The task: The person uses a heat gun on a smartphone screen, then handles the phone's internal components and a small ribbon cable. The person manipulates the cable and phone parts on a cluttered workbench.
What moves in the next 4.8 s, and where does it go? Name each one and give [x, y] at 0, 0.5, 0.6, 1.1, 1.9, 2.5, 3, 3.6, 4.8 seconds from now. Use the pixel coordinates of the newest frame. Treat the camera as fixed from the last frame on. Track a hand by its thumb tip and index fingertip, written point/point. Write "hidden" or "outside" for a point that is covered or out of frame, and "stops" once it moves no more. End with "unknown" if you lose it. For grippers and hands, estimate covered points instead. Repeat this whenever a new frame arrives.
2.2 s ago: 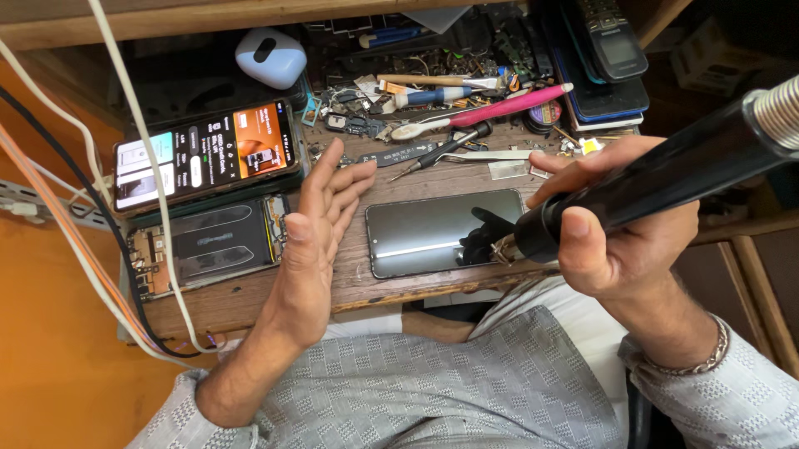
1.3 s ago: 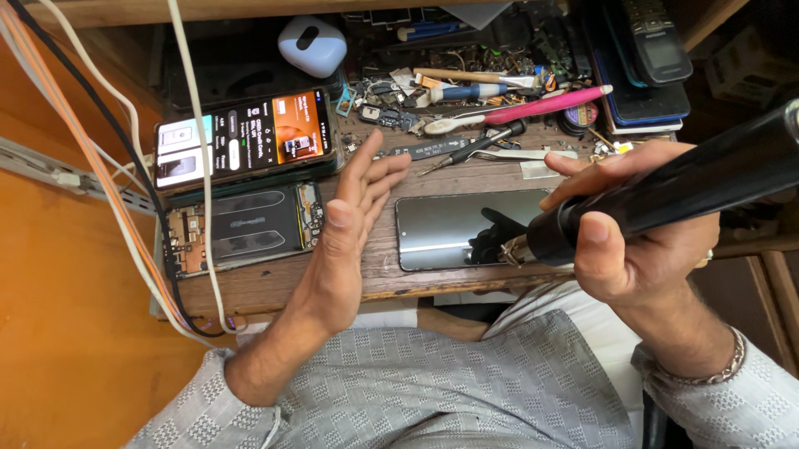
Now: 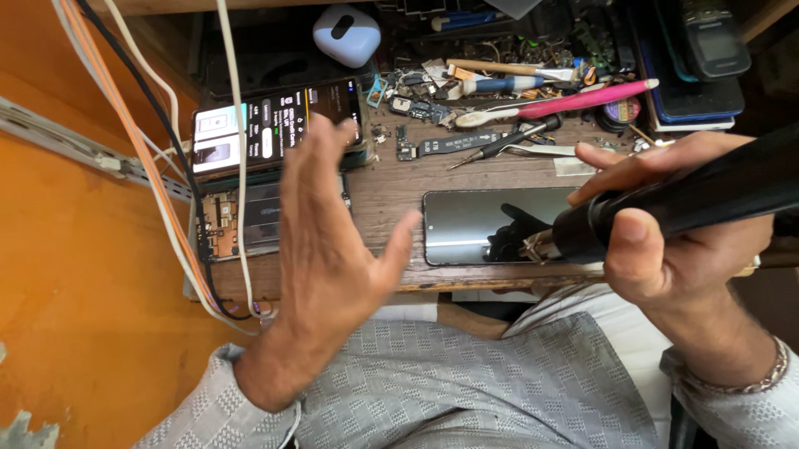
black heat gun with blue hose: [687, 200] [683, 196] [683, 196] [682, 198] [654, 201] [627, 197] [606, 191] [590, 191] [572, 191]
left hand: [416, 210]/[322, 128] [375, 194]/[258, 111] [377, 190]/[257, 103] [469, 283]/[414, 164] [411, 275]/[398, 152] [405, 275]/[399, 151] [403, 271]/[397, 148] [407, 270]/[404, 145] [399, 278]/[404, 141]
right hand: [626, 214]/[658, 154] [624, 220]/[664, 151] [624, 222]/[664, 151] [613, 217]/[640, 154] [581, 224]/[600, 160] [552, 229]/[574, 160] [534, 222]/[552, 156] [515, 226]/[536, 157] [494, 227]/[520, 156]

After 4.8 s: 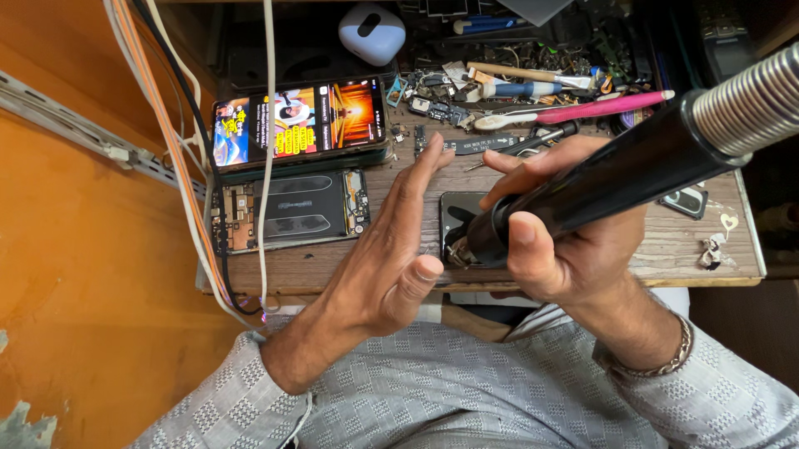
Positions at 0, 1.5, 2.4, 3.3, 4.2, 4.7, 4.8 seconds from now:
black heat gun with blue hose: [593, 188] [581, 155] [589, 122] [596, 104] [652, 113] [689, 115] [700, 114]
left hand: [425, 267]/[425, 138] [423, 264]/[425, 140] [425, 264]/[424, 140] [418, 261]/[421, 141] [416, 265]/[418, 141] [485, 292]/[462, 164] [497, 320]/[493, 203]
right hand: [517, 221]/[541, 154] [513, 185]/[534, 131] [513, 153]/[539, 100] [521, 130]/[552, 88] [577, 134]/[616, 91] [610, 138]/[654, 96] [616, 137]/[662, 91]

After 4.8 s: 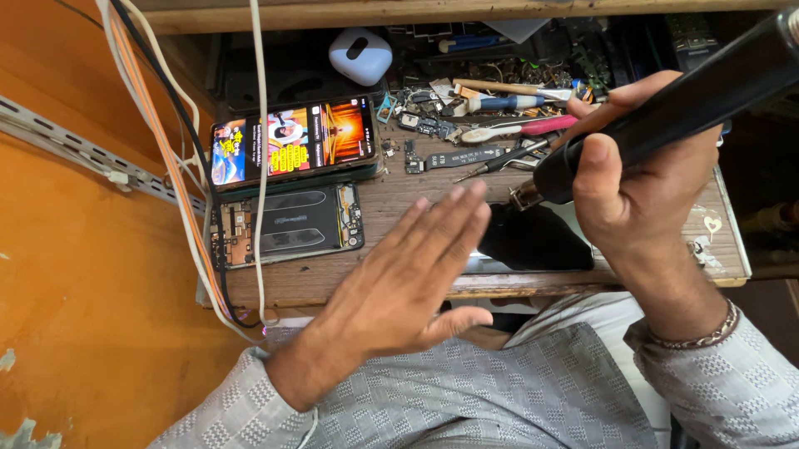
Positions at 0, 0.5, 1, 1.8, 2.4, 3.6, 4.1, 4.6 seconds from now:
black heat gun with blue hose: [664, 116] [673, 118] [692, 120] [733, 126] [745, 133] [747, 159] [750, 170] [751, 179]
left hand: [488, 322]/[478, 208] [490, 329]/[481, 219] [491, 332]/[483, 219] [492, 335]/[481, 216] [468, 311]/[458, 191] [460, 300]/[446, 180] [458, 300]/[445, 177] [439, 303]/[440, 176]
right hand: [587, 141]/[629, 95] [596, 138]/[637, 98] [626, 143]/[675, 91] [678, 144]/[727, 100] [696, 136]/[738, 95] [700, 161]/[732, 123] [700, 172]/[739, 130] [699, 184]/[736, 141]

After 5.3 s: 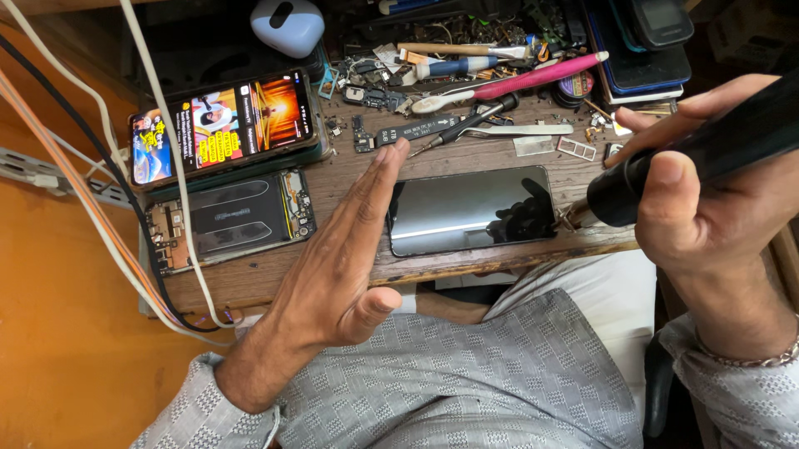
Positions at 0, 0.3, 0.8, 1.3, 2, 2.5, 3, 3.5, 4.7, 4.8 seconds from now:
black heat gun with blue hose: [712, 152] [706, 160] [690, 166] [675, 170] [643, 165] [612, 158] [597, 153] [570, 156] [506, 151] [496, 149]
left hand: [383, 303]/[384, 159] [384, 305]/[385, 160] [382, 306]/[383, 158] [376, 306]/[381, 155] [353, 295]/[359, 142] [342, 293]/[350, 142] [337, 291]/[348, 140] [321, 295]/[337, 132] [271, 305]/[315, 127] [267, 303]/[312, 127]
right hand: [654, 159]/[696, 108] [650, 170]/[685, 119] [625, 184]/[663, 126] [605, 184]/[640, 127] [570, 186]/[605, 126] [542, 185]/[578, 123] [521, 182]/[559, 117] [500, 191]/[540, 124] [433, 196]/[463, 127] [423, 193]/[454, 125]

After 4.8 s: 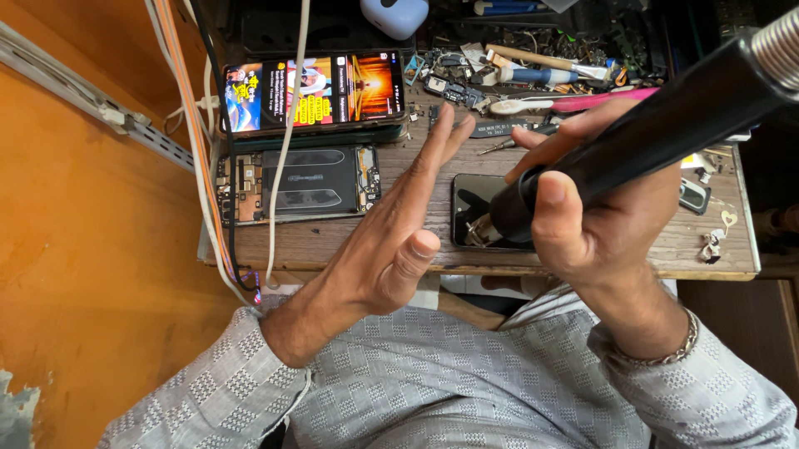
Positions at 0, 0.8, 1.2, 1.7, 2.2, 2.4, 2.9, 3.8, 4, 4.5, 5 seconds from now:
black heat gun with blue hose: [624, 150] [613, 115] [613, 94] [634, 76] [717, 128] [743, 142] [735, 141] [789, 135] [791, 147] [792, 188] [777, 197]
left hand: [416, 248]/[434, 102] [413, 238]/[432, 86] [404, 235]/[425, 100] [416, 236]/[427, 99] [507, 291]/[499, 160] [509, 297]/[505, 181] [511, 303]/[504, 189] stops
right hand: [545, 179]/[574, 123] [538, 143]/[575, 98] [537, 123]/[580, 78] [555, 99]/[605, 55] [674, 135]/[714, 87] [698, 149]/[735, 101] [666, 160]/[713, 113] [761, 124]/[790, 86] [765, 138]/[794, 102] [745, 183]/[784, 143] [701, 211]/[749, 154]

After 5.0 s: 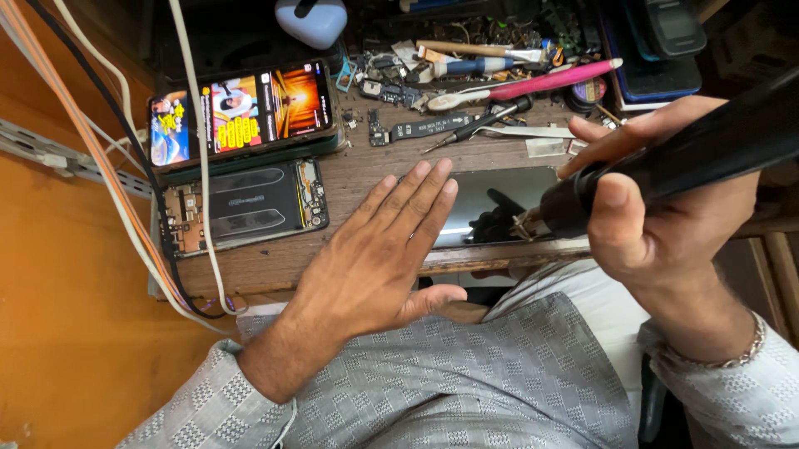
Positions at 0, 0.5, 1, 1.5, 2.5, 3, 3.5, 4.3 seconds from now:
black heat gun with blue hose: [674, 166] [680, 244] hidden hidden hidden hidden outside hidden
left hand: [465, 301]/[443, 187] [559, 223]/[591, 140] outside outside [408, 201]/[413, 182] [415, 201]/[418, 183] [415, 216]/[416, 197] [435, 271]/[422, 164]
right hand: [606, 189]/[648, 125] [574, 222]/[644, 169] outside unknown

